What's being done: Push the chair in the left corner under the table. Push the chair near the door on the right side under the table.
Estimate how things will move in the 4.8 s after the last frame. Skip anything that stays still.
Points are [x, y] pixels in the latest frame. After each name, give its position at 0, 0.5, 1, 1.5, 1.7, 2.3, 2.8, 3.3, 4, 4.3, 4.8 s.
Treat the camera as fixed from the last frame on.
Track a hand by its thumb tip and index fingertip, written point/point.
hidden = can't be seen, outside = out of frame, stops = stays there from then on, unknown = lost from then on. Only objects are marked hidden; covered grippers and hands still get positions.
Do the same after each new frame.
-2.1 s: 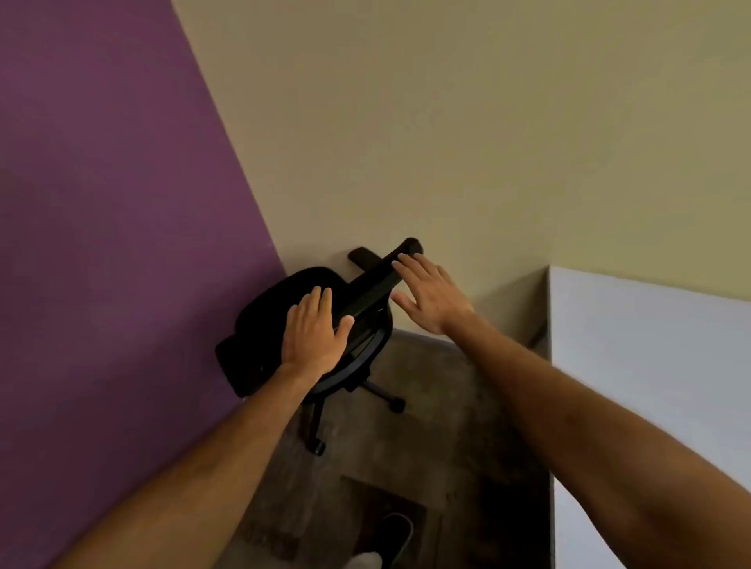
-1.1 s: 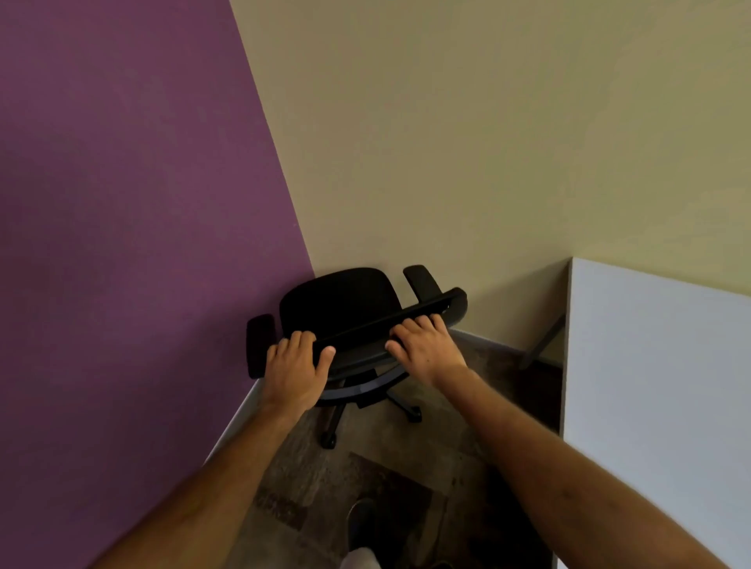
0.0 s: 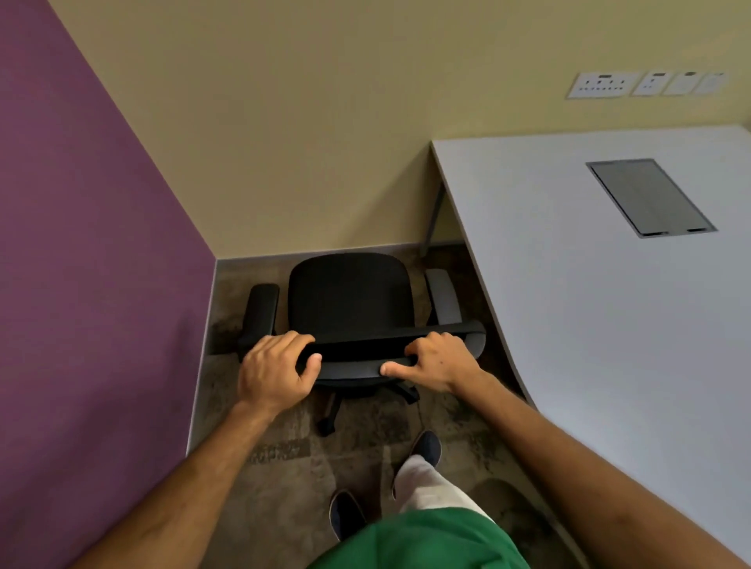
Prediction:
black office chair: [354, 334] [367, 320] [399, 261] [423, 223] [425, 214] [436, 211] [504, 333] stops
left hand: [315, 355]/[309, 343] [282, 300]/[291, 288] [337, 209]/[347, 205] [388, 159]/[396, 160] [403, 147]/[411, 150] [428, 141]/[434, 146] [573, 355]/[614, 358] outside outside outside unknown
right hand: [381, 365]/[422, 371] [361, 384]/[369, 361] [363, 277]/[370, 253] [392, 212]/[406, 200] [403, 196]/[418, 184] [436, 208]/[453, 198] [549, 521]/[603, 541] outside unknown

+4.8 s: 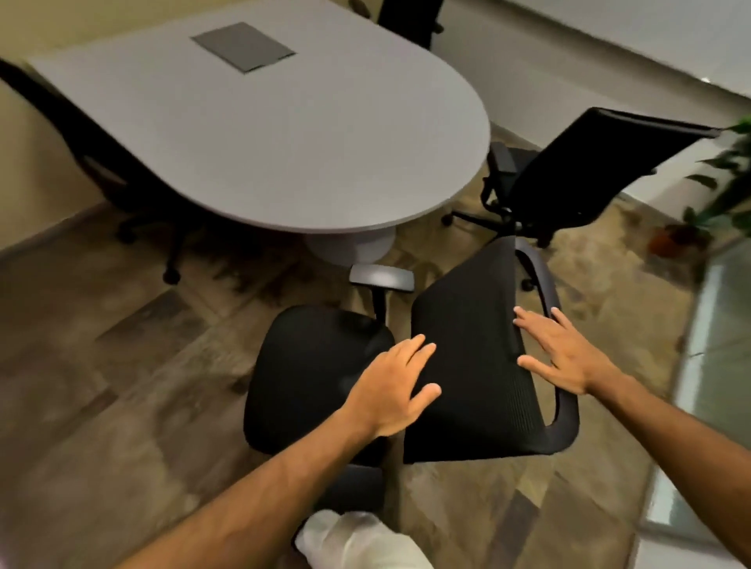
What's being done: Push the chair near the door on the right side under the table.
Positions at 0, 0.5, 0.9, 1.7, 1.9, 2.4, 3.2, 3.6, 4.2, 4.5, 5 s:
black office chair: [405, 381] [405, 381] [389, 374] [395, 400] [390, 390] [365, 360] [347, 324] [344, 315] [335, 303] [329, 303] [327, 301]
left hand: [436, 385]/[429, 343] [478, 402]/[451, 365] [522, 395]/[481, 368] [499, 456]/[487, 426] [469, 449]/[463, 439] [355, 391]/[344, 383] [319, 306]/[312, 312] [314, 278]/[307, 283] [291, 235]/[290, 239] [278, 216]/[285, 217] [279, 201]/[288, 200]
right hand: [521, 356]/[516, 322] [515, 369]/[498, 346] [520, 339]/[502, 328] [576, 401]/[541, 375] [568, 397]/[535, 373] [465, 375]/[455, 355] [427, 292]/[435, 295] [418, 263]/[424, 267] [390, 230]/[397, 236] [369, 214]/[374, 220] [363, 184]/[369, 197]

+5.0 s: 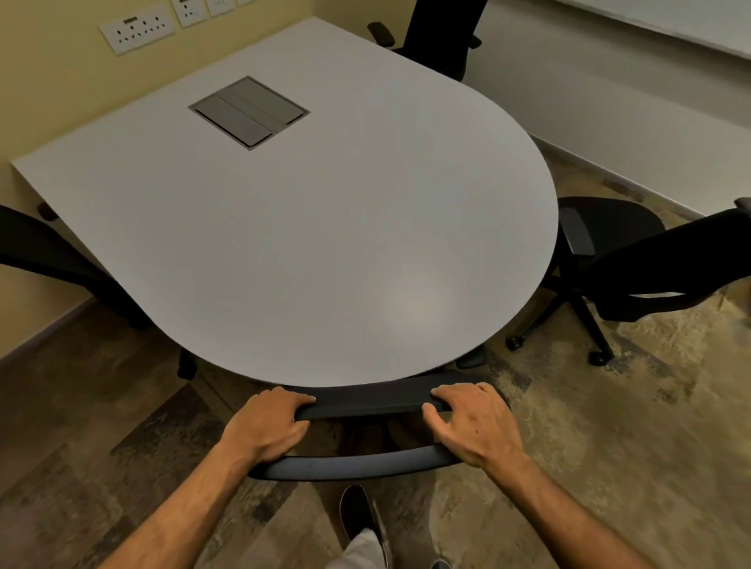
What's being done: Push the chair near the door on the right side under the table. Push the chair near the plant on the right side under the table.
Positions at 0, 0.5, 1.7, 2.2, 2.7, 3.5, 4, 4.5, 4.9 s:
black office chair: [370, 417] [358, 411] [459, 348] stops
black office chair: [634, 258] [634, 258] [634, 258] [702, 242] [725, 240] outside [716, 209] [694, 218] [692, 225]
left hand: [304, 416]/[317, 391] [325, 420]/[322, 389] outside outside outside outside outside/[744, 178] [743, 202]/[723, 188] [740, 208]/[721, 194]
right hand: [428, 402]/[436, 404] [414, 395]/[426, 399] outside outside outside outside [739, 186]/[730, 196] [720, 194]/[721, 207] [724, 199]/[713, 202]

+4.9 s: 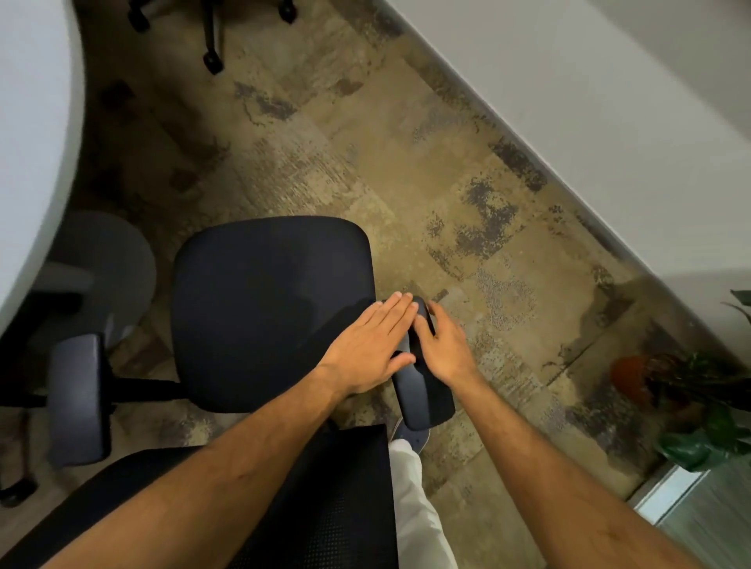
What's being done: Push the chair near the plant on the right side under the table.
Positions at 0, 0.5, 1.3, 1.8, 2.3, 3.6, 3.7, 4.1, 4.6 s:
black office chair: [272, 381] [178, 568] outside outside outside outside outside outside outside
left hand: [412, 353]/[409, 304] [202, 537]/[209, 425] outside outside outside outside outside outside outside
right hand: [417, 313]/[423, 302] [270, 464]/[304, 382] outside outside [49, 546]/[131, 430] outside/[24, 0] outside/[30, 6] [60, 18]/[85, 31] outside

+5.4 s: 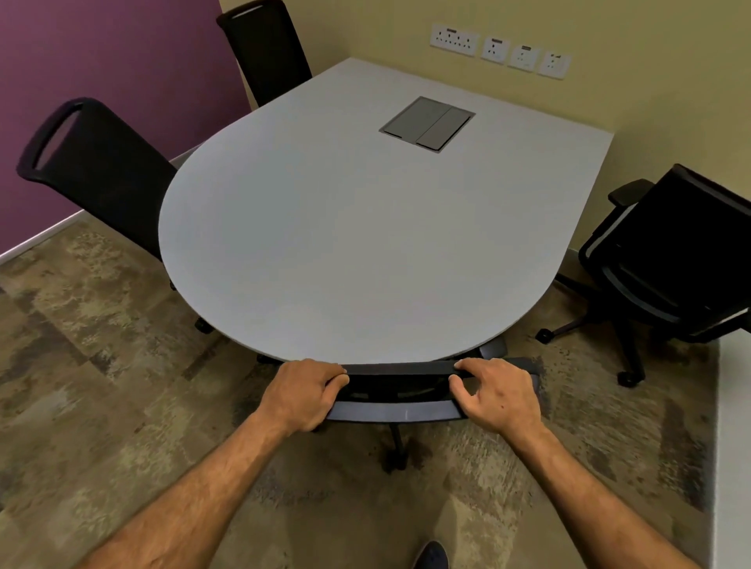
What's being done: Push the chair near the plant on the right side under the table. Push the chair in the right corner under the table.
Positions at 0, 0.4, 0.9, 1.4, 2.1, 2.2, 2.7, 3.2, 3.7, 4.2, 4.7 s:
black office chair: [397, 387] [399, 389] [490, 352] stops
black office chair: [669, 264] [669, 264] [669, 264] [669, 264] [669, 264] [676, 263] [682, 270] [715, 280] [741, 276] [745, 251] [694, 265]
left hand: [345, 372]/[344, 377] [359, 364]/[360, 359] [452, 300]/[443, 281] [658, 170]/[644, 161] [749, 163]/[745, 158] [742, 167]/[739, 162] [724, 202]/[727, 205] outside outside [690, 219]/[676, 213] [645, 231]/[643, 218]
right hand: [455, 373]/[460, 373] [463, 356]/[468, 356] [535, 292]/[527, 278] outside outside outside outside outside outside [730, 229]/[720, 232] [634, 231]/[617, 238]

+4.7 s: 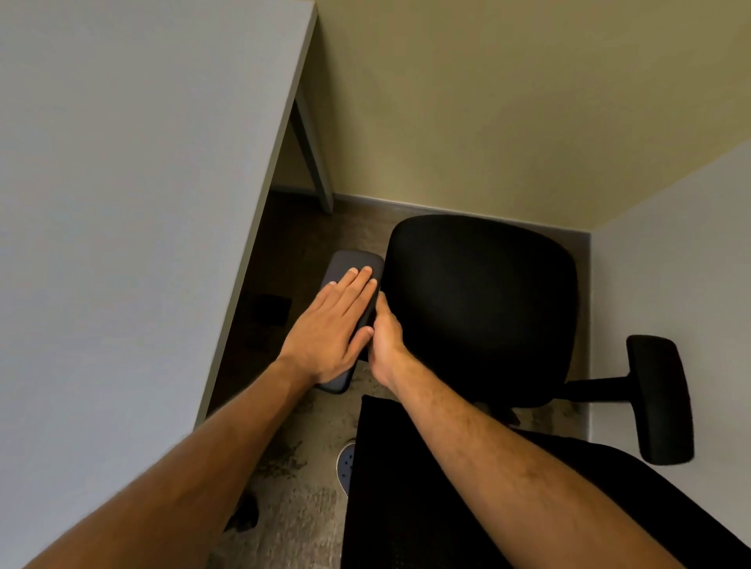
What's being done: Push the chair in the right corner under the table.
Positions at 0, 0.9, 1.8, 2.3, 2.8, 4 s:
black office chair: [481, 381] [508, 411] outside outside [362, 409] [297, 156]
left hand: [373, 325]/[370, 279] [401, 383]/[404, 331] outside outside [348, 562]/[324, 485] [247, 157]/[232, 184]
right hand: [373, 294]/[357, 302] [501, 359]/[499, 344] outside outside [524, 308]/[531, 298] [294, 10]/[297, 24]

